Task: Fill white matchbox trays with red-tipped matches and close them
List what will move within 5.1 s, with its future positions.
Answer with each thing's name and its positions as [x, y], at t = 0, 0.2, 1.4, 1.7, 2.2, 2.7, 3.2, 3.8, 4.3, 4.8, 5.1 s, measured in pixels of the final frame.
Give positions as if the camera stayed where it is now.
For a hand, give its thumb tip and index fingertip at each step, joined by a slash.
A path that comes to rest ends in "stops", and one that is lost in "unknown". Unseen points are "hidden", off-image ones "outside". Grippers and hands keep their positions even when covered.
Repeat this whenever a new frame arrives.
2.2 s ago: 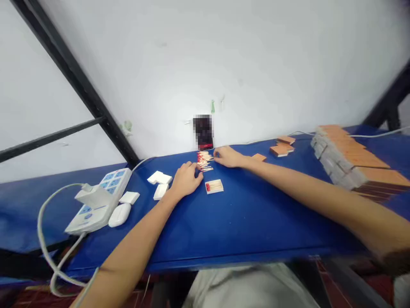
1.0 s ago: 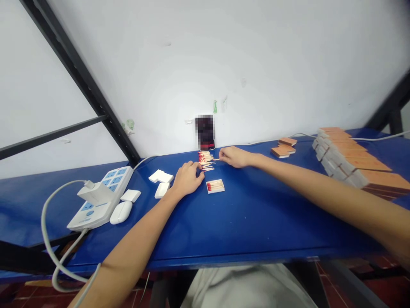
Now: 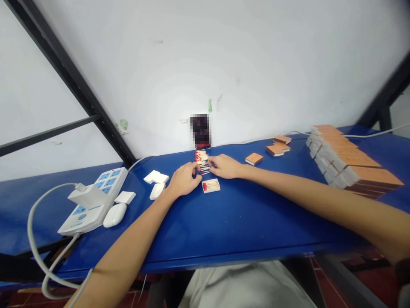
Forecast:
left hand: [197, 176]/[200, 173] [198, 176]/[200, 172] [193, 171]/[197, 169] [193, 171]/[196, 171] [194, 171]/[197, 171] [202, 172]/[204, 165] [203, 172]/[204, 170] [203, 173]/[204, 174] stops

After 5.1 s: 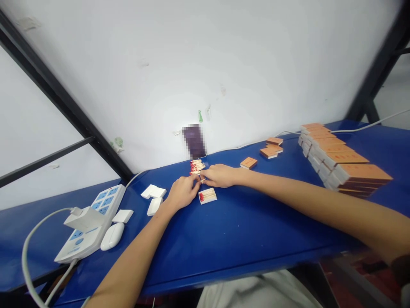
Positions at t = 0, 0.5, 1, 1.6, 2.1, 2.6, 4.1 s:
bunch of red-tipped matches: [201, 180] [201, 179] [201, 180] [206, 185] [206, 190] [209, 195] [210, 194]
left hand: [200, 183]/[200, 184] [201, 182]/[199, 184] [202, 182]/[200, 183] [208, 187]/[205, 191] [202, 189]/[200, 193] [200, 194]/[200, 191] [211, 192]/[203, 197]
right hand: [204, 183]/[206, 182] [204, 182]/[205, 181] [204, 182]/[205, 181] [208, 189]/[216, 188] [211, 192]/[215, 193] [214, 193]/[214, 188] [211, 196]/[214, 192]

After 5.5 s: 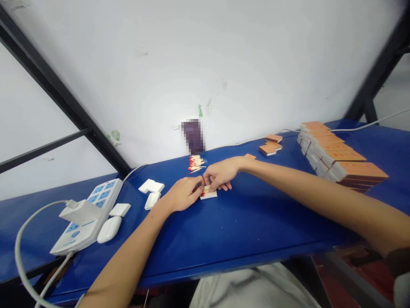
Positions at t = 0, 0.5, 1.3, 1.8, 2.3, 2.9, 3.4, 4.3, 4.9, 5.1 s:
bunch of red-tipped matches: [208, 191] [208, 191] [208, 190] [208, 190] [205, 186] [208, 192] [209, 191] [208, 201] [206, 198] [207, 196]
left hand: [202, 188]/[201, 192] [199, 187]/[201, 192] [204, 191]/[201, 191] [206, 191]/[204, 190] [208, 192]/[203, 186] [212, 198]/[205, 190] [213, 199]/[205, 192] [213, 197]/[204, 192] [213, 204]/[207, 196] [210, 204]/[207, 195]
right hand: [211, 194]/[211, 190] [212, 194]/[213, 190] [209, 195]/[213, 189] [205, 194]/[213, 190] [202, 187]/[208, 185] [210, 185]/[214, 190] [214, 187]/[213, 190] [212, 194]/[212, 198] [215, 197]/[214, 197] [214, 197]/[217, 199]

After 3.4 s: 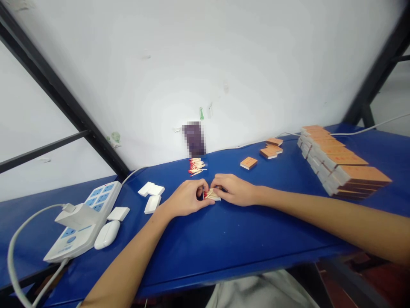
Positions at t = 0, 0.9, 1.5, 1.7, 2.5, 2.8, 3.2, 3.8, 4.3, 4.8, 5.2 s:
white matchbox tray with matches: [212, 195] [211, 204] [209, 202] [209, 199] [209, 185] [210, 186] [210, 188] [217, 188] hidden hidden hidden
orange matchbox sleeve: [249, 163] [249, 163] [249, 163] [249, 163] [233, 182] [227, 184] [225, 184] [223, 188] [234, 173] [272, 165] [276, 164]
bunch of red-tipped matches: [211, 194] [210, 204] [208, 202] [208, 199] [209, 184] [210, 185] [210, 187] hidden hidden hidden hidden
left hand: [215, 203]/[206, 195] [215, 200]/[206, 195] [215, 208]/[208, 199] [212, 208]/[208, 198] [208, 189]/[211, 186] [209, 190]/[209, 190] [212, 193]/[211, 187] [218, 194]/[222, 184] [205, 182]/[208, 177] [172, 168]/[171, 171] [166, 171]/[166, 175]
right hand: [215, 191]/[214, 194] [213, 197]/[214, 202] [217, 201]/[215, 200] [215, 201]/[219, 203] [233, 187]/[229, 181] [226, 192]/[222, 183] [226, 191]/[223, 182] [221, 197]/[217, 187] [235, 177]/[233, 171] [271, 172]/[260, 159] [263, 167]/[249, 150]

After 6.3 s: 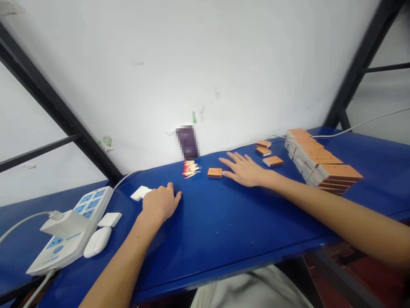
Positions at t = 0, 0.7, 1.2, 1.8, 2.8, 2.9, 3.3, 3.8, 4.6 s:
empty white matchbox tray: [182, 203] [198, 196] stops
orange matchbox sleeve: [215, 173] [215, 173] [215, 173] [214, 173] hidden hidden hidden hidden [224, 169]
small pile of orange matchbox sleeves: [263, 148] [244, 152] [234, 151] [231, 154] stops
left hand: [180, 192]/[170, 191] [177, 173]/[176, 184] [170, 174]/[167, 184] [182, 181]/[181, 187] [180, 181]/[183, 179] [182, 180]/[185, 180] [183, 180]/[184, 178] [181, 178]/[183, 174] [183, 178]/[186, 177]
right hand: [223, 173]/[220, 159] [231, 151]/[236, 146] [229, 147]/[232, 142] [210, 171]/[203, 163] [195, 178]/[196, 178] [194, 178]/[196, 178] [193, 178]/[194, 178] [197, 173]/[200, 170] [195, 179]/[194, 180]

